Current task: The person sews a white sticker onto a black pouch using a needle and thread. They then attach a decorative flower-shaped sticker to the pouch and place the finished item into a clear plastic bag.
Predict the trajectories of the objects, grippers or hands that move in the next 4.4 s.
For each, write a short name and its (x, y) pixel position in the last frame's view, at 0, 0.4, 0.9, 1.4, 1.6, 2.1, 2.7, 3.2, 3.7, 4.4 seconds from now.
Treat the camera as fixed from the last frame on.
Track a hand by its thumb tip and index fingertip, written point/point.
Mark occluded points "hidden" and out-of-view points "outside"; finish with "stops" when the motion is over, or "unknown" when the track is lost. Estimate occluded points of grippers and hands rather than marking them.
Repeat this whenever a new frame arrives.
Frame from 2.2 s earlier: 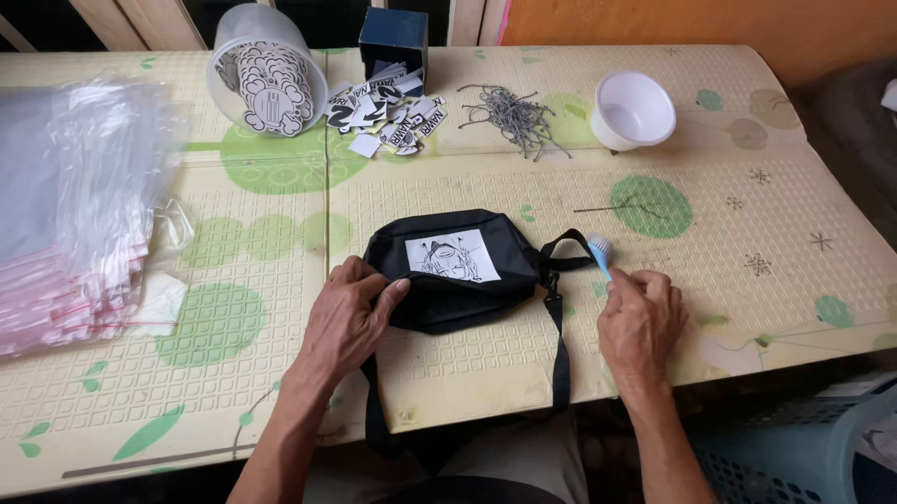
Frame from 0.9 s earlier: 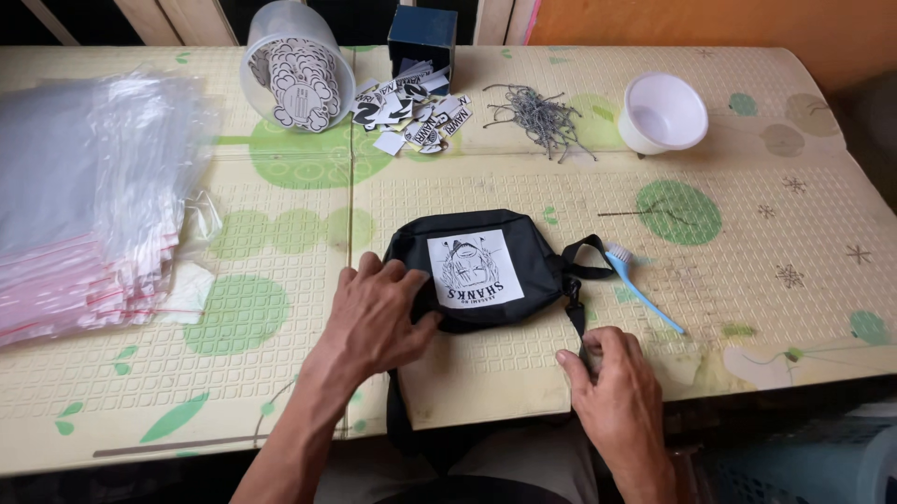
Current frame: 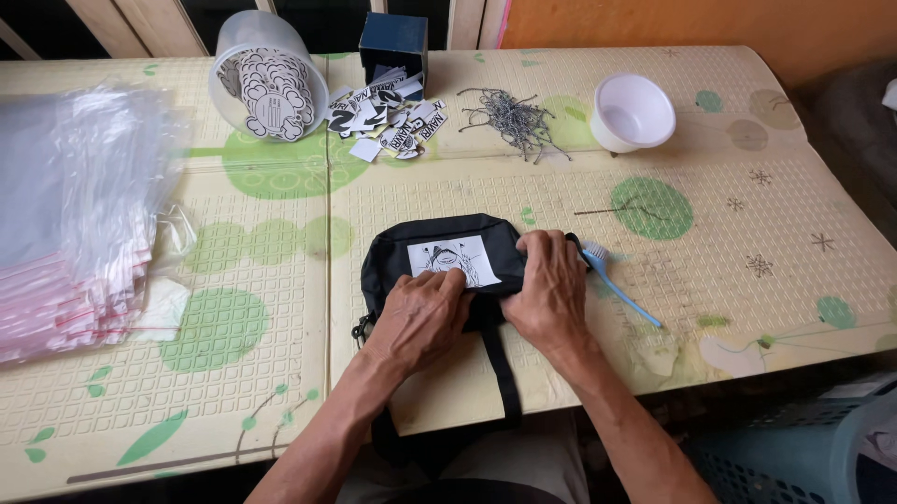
left hand: (468, 298)/(456, 298) (488, 302)/(454, 286) (461, 292)/(457, 268) (468, 295)/(469, 285) (462, 297)/(459, 290) (456, 287)/(453, 284) (459, 294)/(452, 287) (462, 294)/(457, 277) stops
right hand: (512, 285)/(522, 249) (507, 264)/(512, 255) (505, 290)/(501, 259) (521, 258)/(518, 250) (510, 262)/(511, 250) (437, 375)/(471, 294) (447, 341)/(459, 295) (510, 288)/(506, 227) (509, 279)/(512, 228) (512, 279)/(523, 241)

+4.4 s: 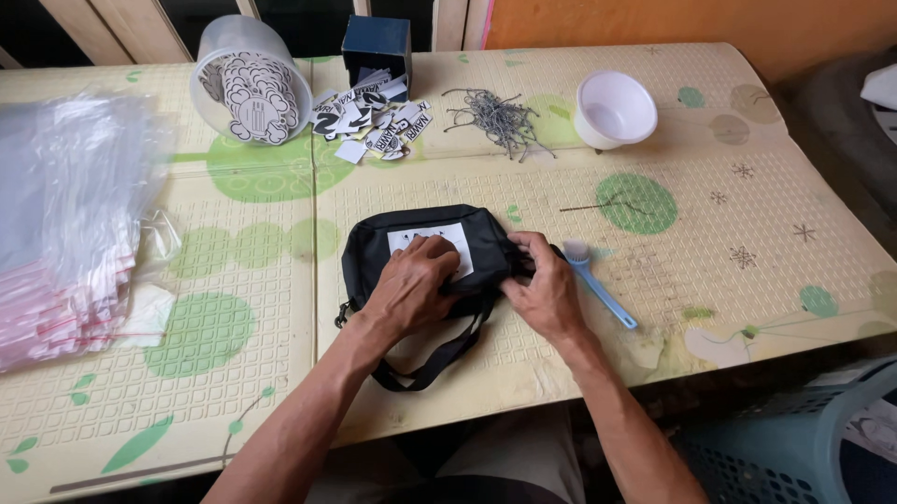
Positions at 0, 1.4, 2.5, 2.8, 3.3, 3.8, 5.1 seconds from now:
left hand: (456, 295)/(445, 278) (456, 297)/(442, 284) (355, 300)/(360, 280) (334, 299)/(351, 277) (335, 296)/(351, 281) (354, 307)/(361, 297) (461, 294)/(455, 292)
right hand: (498, 276)/(508, 238) (505, 275)/(511, 242) (362, 315)/(359, 312) (352, 307)/(356, 300) (358, 302)/(362, 300) (391, 310)/(395, 312) (491, 288)/(495, 286)

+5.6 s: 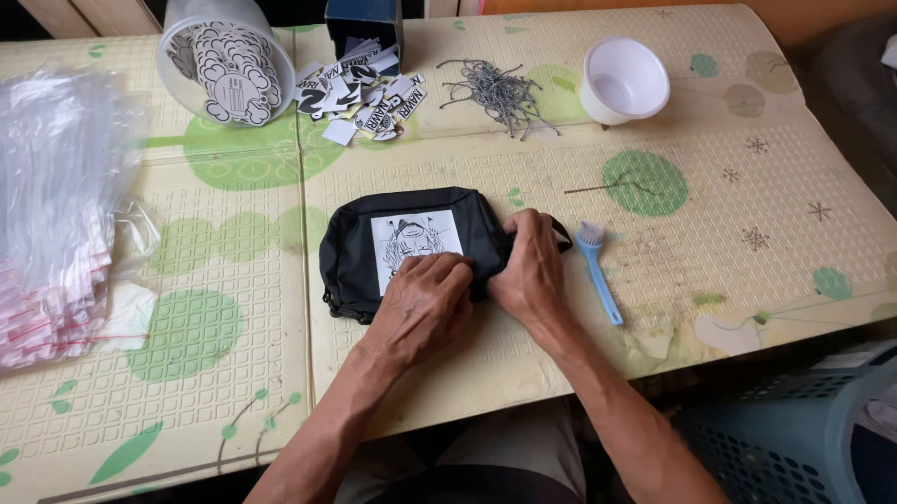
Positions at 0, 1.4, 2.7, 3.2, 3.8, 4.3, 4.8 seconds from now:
left hand: (469, 289)/(465, 290) (462, 292)/(467, 284) (460, 275)/(462, 275) (464, 265)/(461, 272) (456, 299)/(460, 292) (436, 305)/(446, 292) (468, 302)/(485, 257)
right hand: (495, 264)/(512, 230) (490, 287)/(505, 276) (487, 276)/(497, 279) (465, 291)/(480, 286) (483, 284)/(497, 291) (495, 279)/(510, 286) (489, 256)/(493, 251)

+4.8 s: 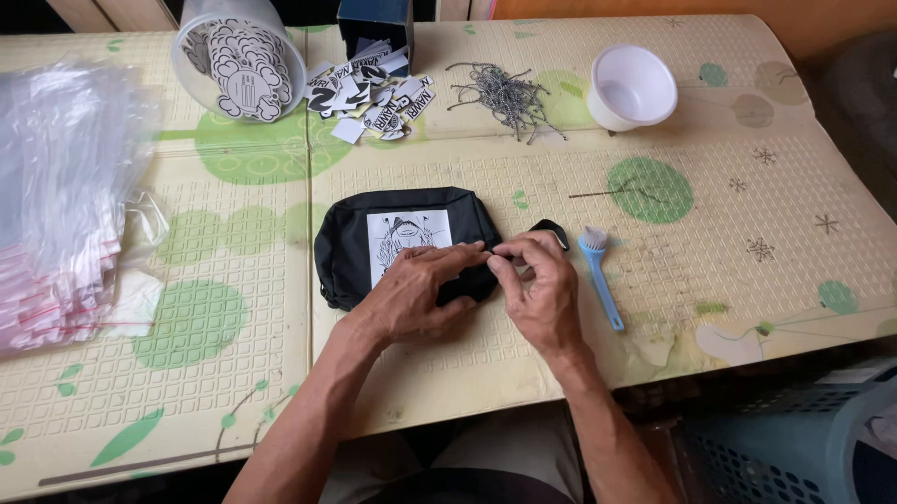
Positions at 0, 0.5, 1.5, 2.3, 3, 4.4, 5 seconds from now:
white NAWRI sticker: hidden hidden hidden hidden hidden (411, 106) (416, 194)
left hand: (469, 301)/(487, 258) (490, 319)/(468, 246) (465, 268)/(466, 230) (468, 256)/(466, 229) (468, 262)/(464, 225) (467, 255)/(460, 224) (393, 194)/(391, 178)
right hand: (491, 257)/(496, 252) (479, 235)/(466, 210) (477, 268)/(486, 250) (476, 278)/(481, 285) (471, 256)/(474, 259) (419, 94)/(421, 92) (424, 184)/(419, 183)

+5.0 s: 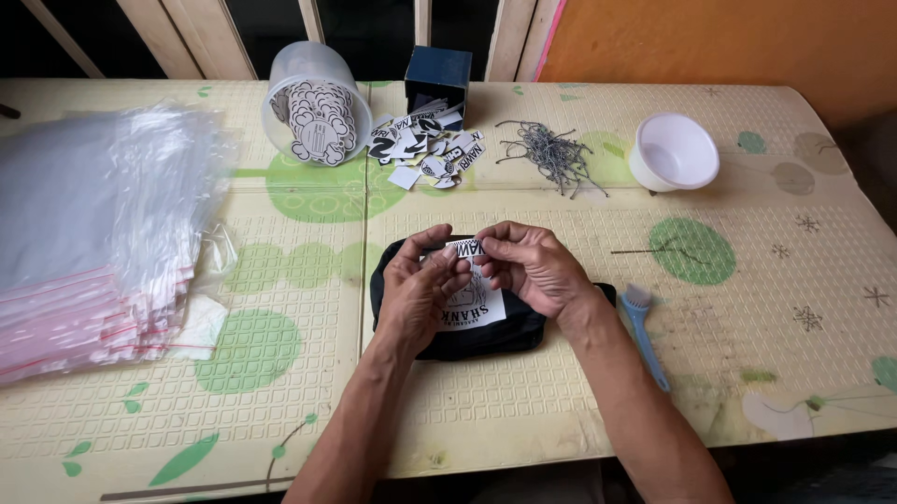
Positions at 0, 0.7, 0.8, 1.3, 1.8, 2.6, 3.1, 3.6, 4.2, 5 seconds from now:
white NAWRI sticker: (469, 248) (471, 253) (470, 254) (465, 255) (436, 280) (433, 288) stops
left hand: (453, 249)/(450, 233) (448, 251)/(449, 239) (446, 250)/(450, 238) (442, 254)/(446, 239) (386, 243)/(366, 228) (404, 267)/(385, 240) (406, 270)/(387, 241) (394, 265)/(392, 244) (392, 263)/(390, 245) (394, 244)/(394, 243)
right hand: (483, 241)/(477, 239) (476, 257)/(474, 242) (476, 257)/(472, 244) (476, 261)/(473, 247) (444, 283)/(451, 275) (444, 292)/(448, 285) (447, 294)/(448, 289) (527, 260)/(527, 255) (525, 277)/(527, 260) (552, 175)/(556, 176)

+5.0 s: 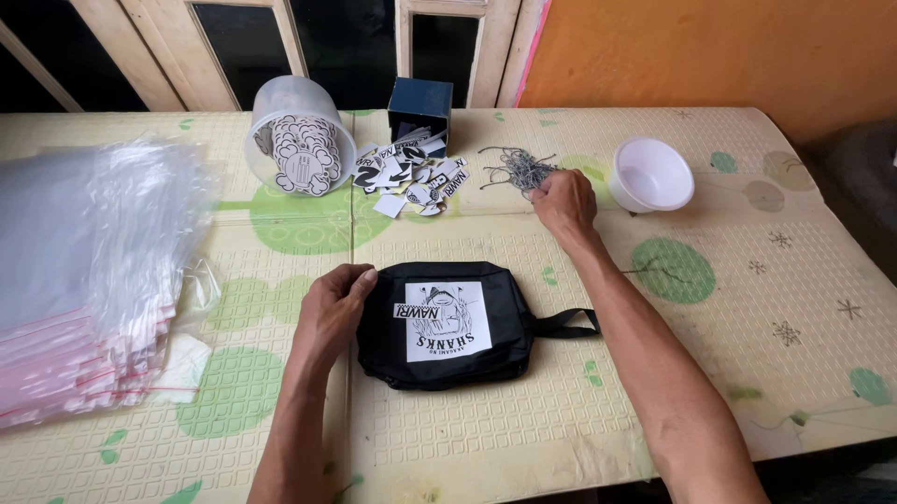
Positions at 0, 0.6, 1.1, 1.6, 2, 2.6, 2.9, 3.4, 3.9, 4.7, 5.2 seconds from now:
short grey string: (540, 189) (596, 103) (481, 248) (455, 294) (452, 311) (463, 344) (475, 365) (470, 390) stops
left hand: (379, 271)/(379, 269) (375, 270)/(377, 268) (436, 265)/(435, 249) (456, 312)/(445, 296) (467, 330)/(449, 305) (462, 339)/(442, 314) (473, 366)/(452, 338) (460, 375)/(446, 345) (449, 383)/(440, 352) (448, 386)/(439, 362) (447, 387)/(439, 365)
right hand: (534, 195)/(538, 195) (605, 113)/(604, 113) (490, 255)/(492, 257) (457, 294)/(456, 295) (453, 307)/(451, 308) (472, 350)/(471, 344) (477, 378)/(478, 372) (485, 403)/(492, 388) (488, 403)/(489, 393) (482, 408)/(487, 393) (484, 405)/(483, 400)

